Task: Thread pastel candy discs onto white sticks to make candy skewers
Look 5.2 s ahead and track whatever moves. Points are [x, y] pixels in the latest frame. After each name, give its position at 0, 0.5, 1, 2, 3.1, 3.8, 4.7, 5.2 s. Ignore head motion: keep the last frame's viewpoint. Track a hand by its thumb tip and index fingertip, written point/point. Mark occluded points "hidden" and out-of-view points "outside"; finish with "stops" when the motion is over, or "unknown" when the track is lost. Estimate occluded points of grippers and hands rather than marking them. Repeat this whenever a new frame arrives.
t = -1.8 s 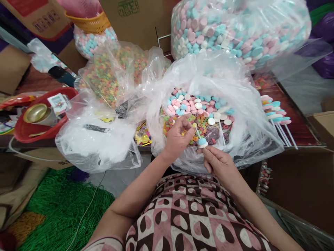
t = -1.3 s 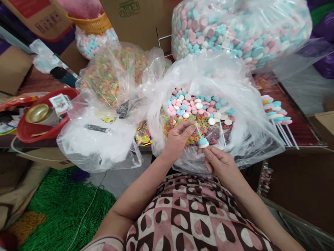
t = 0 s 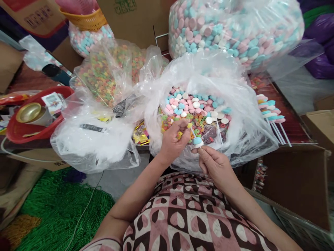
white stick with stacked pastel candies: [197, 142] [197, 144] [200, 144] [214, 136] [197, 137] [212, 134] [217, 116] [219, 117]
left hand: [189, 129]/[189, 123] [188, 131]/[194, 126] [191, 137]/[200, 133] [193, 135]/[190, 134] [194, 134]/[199, 133] [181, 112]/[182, 114] [199, 117]/[196, 120] [197, 120]/[195, 124]
right hand: [197, 148]/[191, 154] [197, 149]/[190, 155] [197, 149]/[195, 159] [212, 141]/[207, 147] [195, 142]/[193, 150] [209, 139]/[207, 146] [209, 125]/[206, 128] [210, 124]/[210, 129]

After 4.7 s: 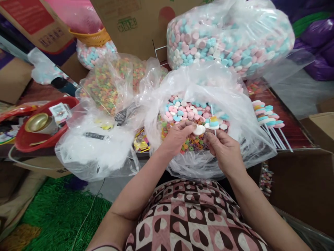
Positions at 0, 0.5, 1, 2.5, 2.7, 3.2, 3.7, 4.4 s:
white stick with stacked pastel candies: [214, 123] [216, 124] [220, 123] [203, 150] [203, 149] [205, 149] [203, 142] [206, 143]
white candy disc: [199, 130] [196, 134] [203, 133] [190, 130] [193, 131] [196, 135] [197, 135] [205, 135]
left hand: [197, 124]/[194, 127] [195, 128]/[193, 131] [199, 131]/[194, 134] [192, 128]/[190, 125] [194, 129]/[192, 125] [199, 136]/[199, 132] [196, 136]/[198, 132] [207, 130]/[215, 134]
right hand: [207, 133]/[205, 135] [207, 131]/[208, 136] [209, 132]/[209, 135] [203, 159]/[197, 163] [203, 156]/[197, 162] [205, 157]/[204, 168] [203, 148]/[197, 153] [205, 149]/[202, 156]

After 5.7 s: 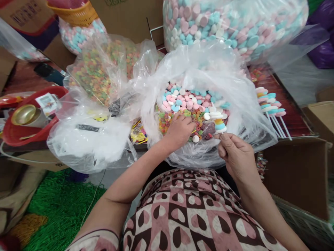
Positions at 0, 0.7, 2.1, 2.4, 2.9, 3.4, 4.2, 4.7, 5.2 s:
white stick with stacked pastel candies: [220, 126] [200, 135] [195, 134] [215, 124] [214, 128] [212, 128] [197, 135] [207, 132] [217, 129]
white candy disc: [217, 117] [194, 127] [192, 127] [211, 116] [211, 119] [209, 121] [192, 128] [205, 126] [215, 122]
left hand: [194, 126]/[193, 127] [182, 114]/[180, 114] [191, 117]/[191, 119] [186, 116]/[189, 114] [185, 131]/[184, 129] [179, 125]/[180, 129] [189, 118]/[186, 116] [191, 115]/[194, 116] [175, 110]/[174, 111]
right hand: [221, 133]/[215, 138] [205, 142]/[201, 148] [197, 141]/[194, 146] [214, 132]/[210, 138] [216, 135]/[213, 142] [214, 137]/[210, 143] [201, 144]/[195, 147] [207, 140]/[203, 145] [215, 139]/[213, 144]

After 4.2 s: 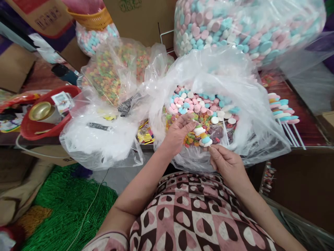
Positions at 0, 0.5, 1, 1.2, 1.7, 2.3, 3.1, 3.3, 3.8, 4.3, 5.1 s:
white stick with stacked pastel candies: [205, 138] [216, 136] [230, 134] [228, 132] [231, 126] [217, 115] [212, 119] [212, 120] [217, 125] [205, 140] [198, 138]
white candy disc: [200, 131] [214, 129] [225, 126] [222, 126] [224, 120] [214, 109] [210, 113] [209, 112] [213, 117] [200, 134] [196, 134]
blue candy disc: hidden hidden hidden hidden hidden [199, 125] [204, 133] [205, 134] [193, 125] stops
left hand: [199, 121]/[194, 118] [201, 119]/[203, 120] [183, 112]/[181, 113] [181, 110]/[182, 113] [187, 108]/[188, 110] [198, 126]/[199, 125] [203, 132]/[208, 128] [204, 132]/[210, 129] [199, 125]/[197, 123] [193, 121]/[193, 116] [192, 130]/[198, 121]
right hand: [209, 148]/[203, 150] [215, 144]/[211, 148] [225, 143]/[221, 148] [223, 142]/[220, 147] [224, 139]/[220, 141] [211, 128]/[210, 130] [209, 131]/[209, 134] [208, 131]/[209, 134] [219, 137]/[212, 139] [211, 150]/[205, 151] [202, 149]/[196, 153]

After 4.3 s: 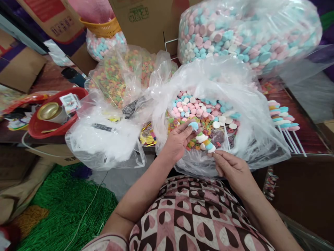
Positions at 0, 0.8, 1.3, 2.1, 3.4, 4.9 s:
white stick with stacked pastel candies: [207, 144] [200, 141] [202, 136] [292, 117] stops
white candy disc: [202, 138] [198, 137] [195, 135] hidden hidden hidden
white stick: hidden hidden hidden hidden [204, 127] [225, 117]
left hand: [195, 125]/[196, 120] [194, 134]/[200, 125] [191, 122]/[191, 121] [190, 124]/[191, 123] [203, 128]/[209, 132] [204, 146]/[203, 144]
right hand: [213, 154]/[206, 155] [203, 152]/[197, 157] [205, 146]/[202, 151] [304, 128]/[298, 125] [213, 137]/[207, 137] [216, 123]/[215, 125]

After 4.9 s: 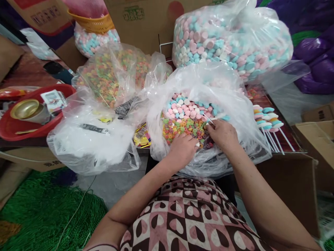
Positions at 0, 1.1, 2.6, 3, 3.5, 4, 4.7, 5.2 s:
white stick: [217, 119] [221, 130] [200, 144] [204, 132] [218, 136] [217, 136] [212, 135] [211, 136]
white candy disc: [197, 144] [190, 132] [191, 132] [207, 138] [221, 142] [220, 143] [215, 143] [215, 144]
left hand: [197, 147]/[197, 145] [194, 128]/[193, 130] [191, 132]/[191, 127] [197, 141]/[202, 133] [194, 142]/[193, 144] [191, 138]/[191, 140] [190, 140]/[190, 142] [194, 145]/[193, 147]
right hand: [208, 125]/[208, 127] [216, 134]/[208, 131] [204, 152]/[199, 158] [207, 142]/[206, 151] [219, 146]/[216, 152] [219, 148]/[216, 153] [215, 148]/[211, 154] [213, 149]/[209, 154]

